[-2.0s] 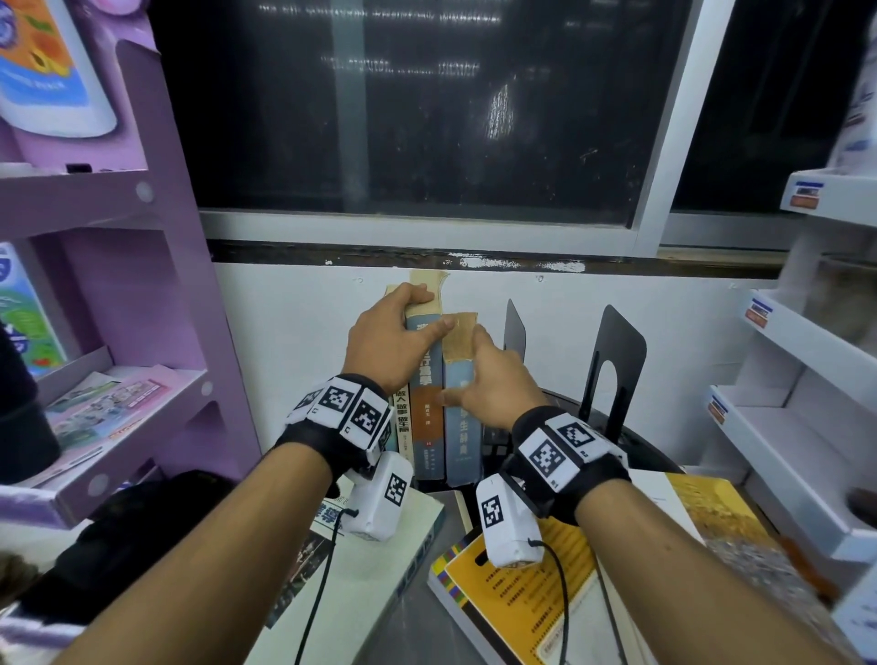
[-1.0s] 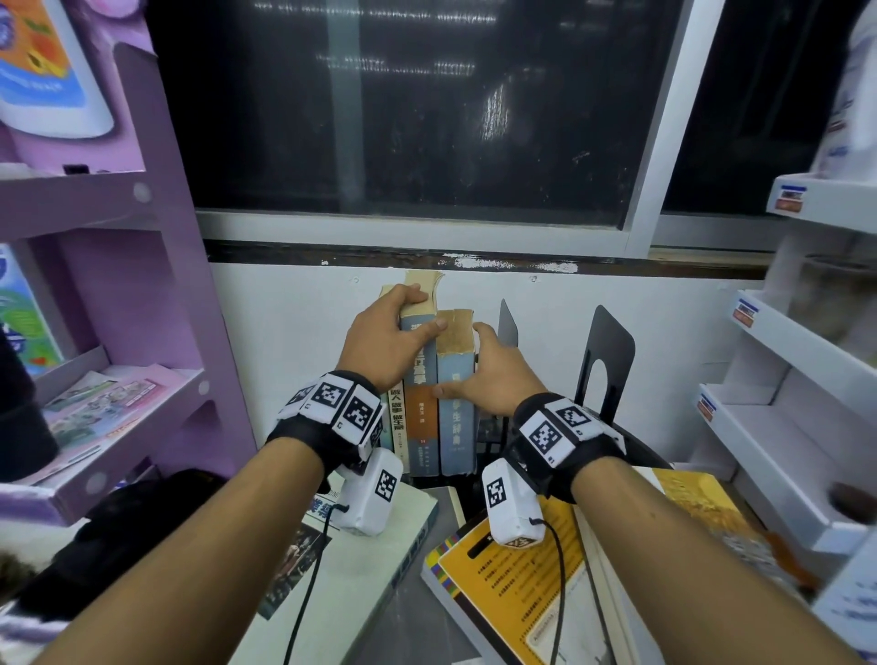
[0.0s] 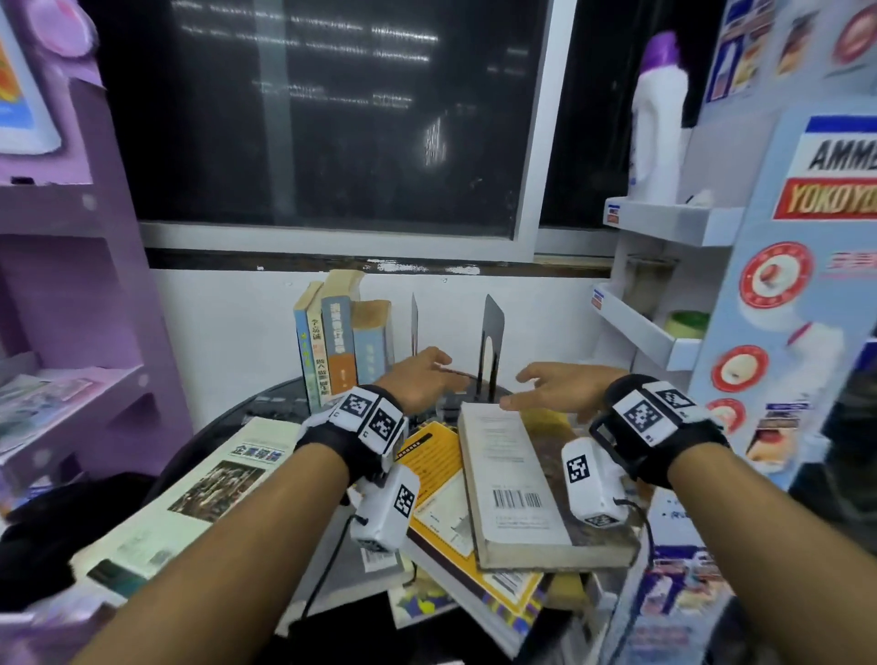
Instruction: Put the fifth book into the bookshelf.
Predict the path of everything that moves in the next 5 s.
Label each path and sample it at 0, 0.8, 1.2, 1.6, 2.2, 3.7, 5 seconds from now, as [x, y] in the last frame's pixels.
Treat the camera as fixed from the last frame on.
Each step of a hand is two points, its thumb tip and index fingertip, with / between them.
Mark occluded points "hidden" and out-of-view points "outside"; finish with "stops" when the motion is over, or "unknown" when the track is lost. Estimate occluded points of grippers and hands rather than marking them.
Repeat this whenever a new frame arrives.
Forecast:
yellow and white book with painting cover: [534, 483] [540, 483] [535, 469] [520, 431] [480, 391] [431, 351] [413, 322]
left hand: [468, 376]/[452, 359] [502, 451]/[496, 422] [501, 444]/[491, 402] [490, 417]/[460, 348] [451, 367]/[431, 288] [382, 316]/[363, 282] [383, 325]/[372, 320]
right hand: [499, 397]/[519, 378] [552, 472]/[561, 464] [539, 460]/[565, 443] [536, 422]/[561, 370] [485, 391]/[535, 341] [434, 313]/[451, 275] [415, 277]/[434, 259]

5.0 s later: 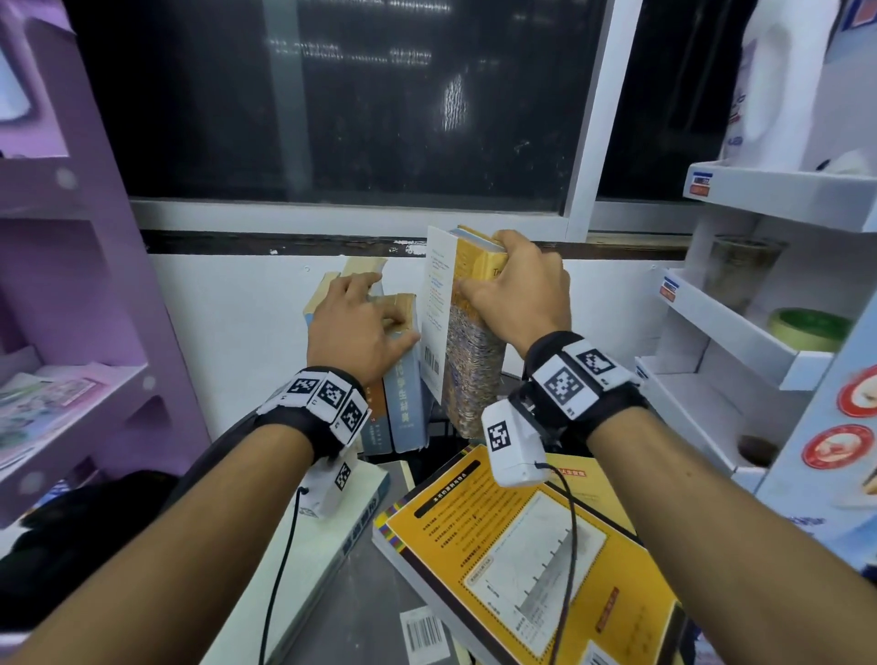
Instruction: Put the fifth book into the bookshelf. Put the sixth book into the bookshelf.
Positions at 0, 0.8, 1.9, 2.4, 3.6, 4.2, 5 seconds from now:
yellow and white book with painting cover: [463, 336] [445, 368] [442, 371] [441, 366] [440, 366] [439, 377] [442, 381]
pale green book with city photo: [302, 562] [302, 562] [302, 562] [302, 562] [302, 562] [302, 562] [266, 551]
left hand: [419, 331]/[405, 323] [418, 331]/[403, 321] [412, 344]/[391, 277] [411, 346]/[393, 277] [398, 332]/[380, 276] [341, 371]/[327, 315] [279, 499]/[247, 456]
right hand: [463, 274]/[486, 249] [418, 323]/[453, 302] [426, 370]/[446, 298] [426, 362]/[449, 295] [417, 349]/[437, 300] [413, 380]/[436, 334] [328, 503]/[379, 465]

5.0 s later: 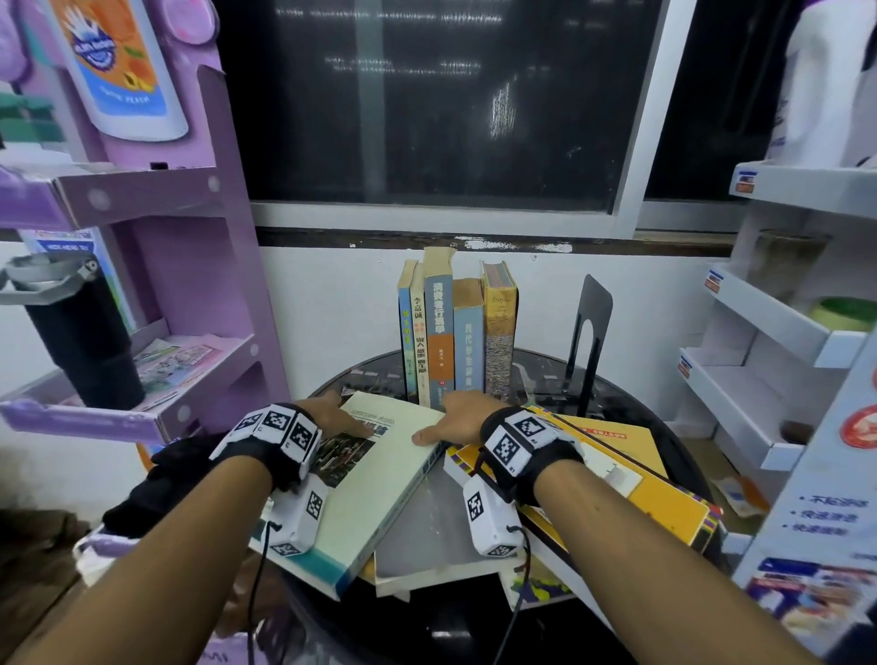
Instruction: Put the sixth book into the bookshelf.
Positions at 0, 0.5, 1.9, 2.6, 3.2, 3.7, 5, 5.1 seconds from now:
pale green book with city photo: [354, 480] [349, 481] [399, 374] [559, 363] [592, 333] [561, 317] [524, 327] [524, 329]
left hand: [367, 436]/[338, 405] [369, 437]/[346, 433] [388, 308]/[366, 279] [517, 284]/[503, 260] [528, 292]/[514, 270] [526, 294]/[517, 272] [517, 313]/[508, 266] [518, 313]/[507, 266]
right hand: [410, 435]/[446, 416] [403, 438]/[436, 423] [442, 334]/[440, 283] [588, 290]/[582, 248] [608, 268]/[614, 236] [573, 264]/[577, 244] [519, 288]/[522, 261] [519, 290]/[525, 258]

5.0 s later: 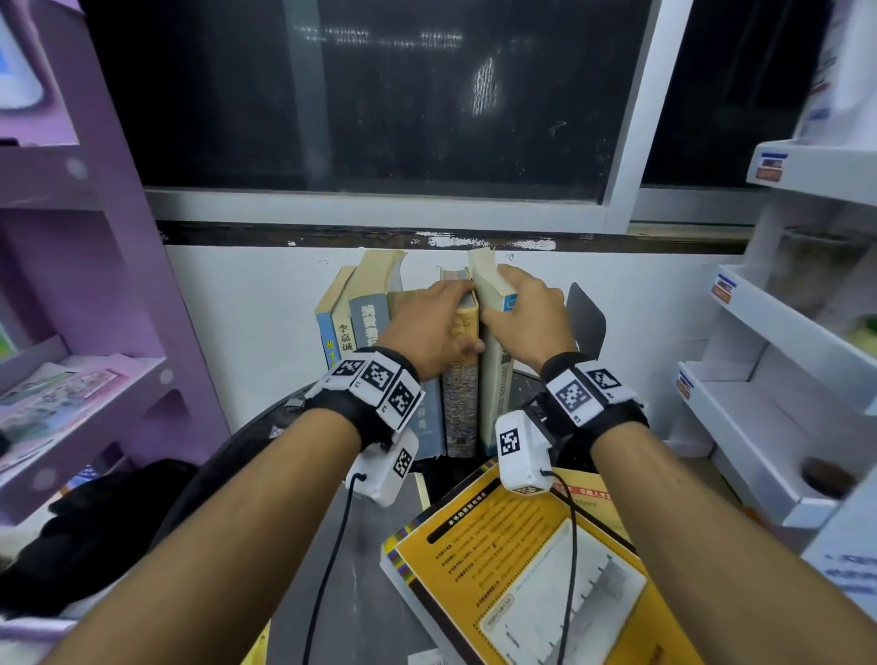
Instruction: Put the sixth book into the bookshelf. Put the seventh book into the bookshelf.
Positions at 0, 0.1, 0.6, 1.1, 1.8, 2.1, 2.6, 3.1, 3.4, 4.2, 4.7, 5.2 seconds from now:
pale green book with city photo: [495, 357] [496, 360] [494, 362] [496, 365] [531, 446] stops
orange book with chart and dark spine: [537, 583] [537, 583] [537, 583] [537, 583] [537, 583] [537, 583] [529, 560] [523, 555] [522, 550] [542, 508] [528, 422] [551, 437]
left hand: [484, 341]/[473, 278] [485, 342]/[472, 278] [479, 342]/[474, 282] [483, 338]/[475, 280] [485, 356]/[471, 299] [478, 398]/[460, 330] [488, 511]/[445, 456] [489, 574]/[454, 480] [484, 569]/[457, 479] [491, 517]/[481, 409] [501, 422]/[520, 290] [544, 417]/[536, 306]
right hand: [487, 308]/[492, 270] [487, 311]/[496, 266] [475, 319]/[489, 268] [473, 318]/[495, 267] [487, 347]/[512, 294] [502, 424]/[521, 372] [524, 529]/[551, 468] [545, 586]/[560, 517] [544, 583]/[559, 511] [554, 551]/[534, 434] [553, 460]/[600, 340] [589, 439]/[646, 371]

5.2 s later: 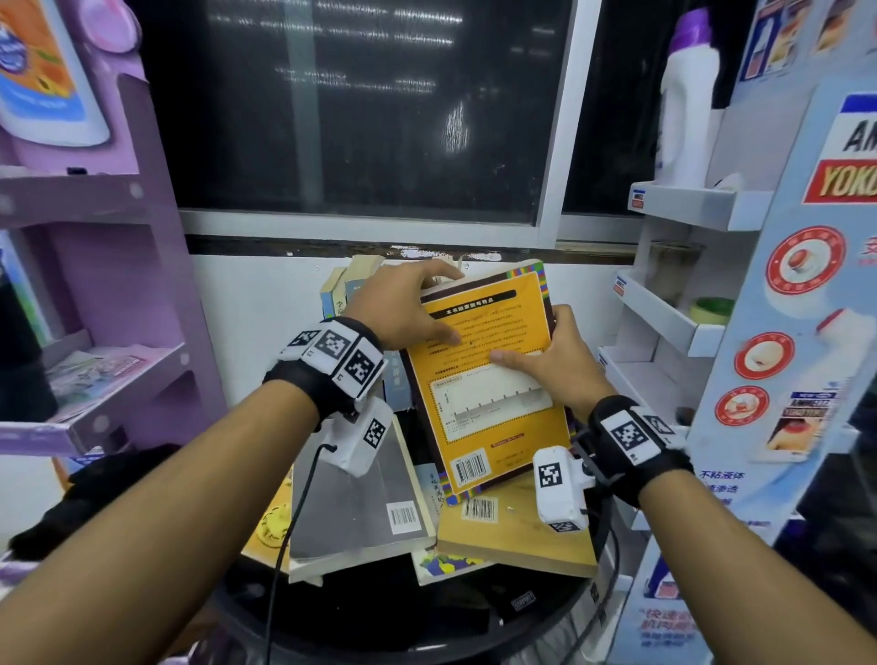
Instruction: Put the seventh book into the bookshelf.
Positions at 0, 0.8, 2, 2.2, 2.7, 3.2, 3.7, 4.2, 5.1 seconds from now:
orange book with chart and dark spine: [486, 380] [526, 383] [521, 341] [512, 331] [489, 310] [473, 303] [458, 305] stops
left hand: [464, 333]/[460, 272] [483, 305]/[480, 284] [459, 281]/[448, 264] [458, 283]/[448, 266] [465, 284]/[454, 270] [460, 289]/[453, 267] stops
right hand: [494, 352]/[531, 315] [554, 318]/[566, 288] [535, 277]/[541, 253] [520, 272]/[530, 247] [500, 263]/[512, 245] [479, 264]/[488, 254] [453, 260]/[466, 257] [460, 322]/[470, 262] [452, 322]/[464, 261]

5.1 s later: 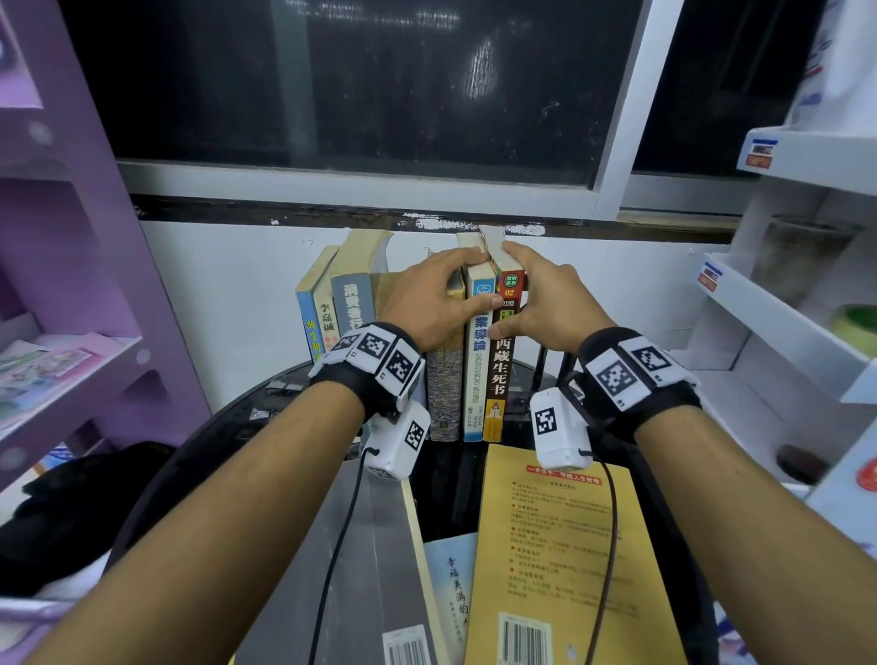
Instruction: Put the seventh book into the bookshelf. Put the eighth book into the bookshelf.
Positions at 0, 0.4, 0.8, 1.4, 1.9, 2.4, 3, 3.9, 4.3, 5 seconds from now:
orange book with chart and dark spine: [503, 343] [508, 345] [517, 350] [509, 438] [509, 438] [509, 438] [509, 438] [509, 438] [509, 438] hidden
gray book with barcode: [354, 573] [354, 573] [354, 573] [354, 573] [354, 573] [344, 561] [344, 560] [359, 501] [406, 486] [536, 430]
left hand: [499, 295]/[482, 253] [498, 296]/[486, 251] [493, 302]/[485, 259] [444, 363]/[437, 316] [349, 483]/[336, 447] [334, 527]/[292, 481] [324, 512]/[285, 459] [329, 446]/[312, 376] [391, 432]/[383, 348] [510, 317]/[498, 256]
right hand: [486, 334]/[505, 244] [488, 336]/[511, 247] [490, 332]/[517, 252] [474, 386]/[498, 313] [351, 503]/[404, 424] [347, 548]/[391, 501] [350, 562]/[396, 502] [374, 446]/[425, 377] [446, 415]/[446, 362] [598, 360]/[586, 296]

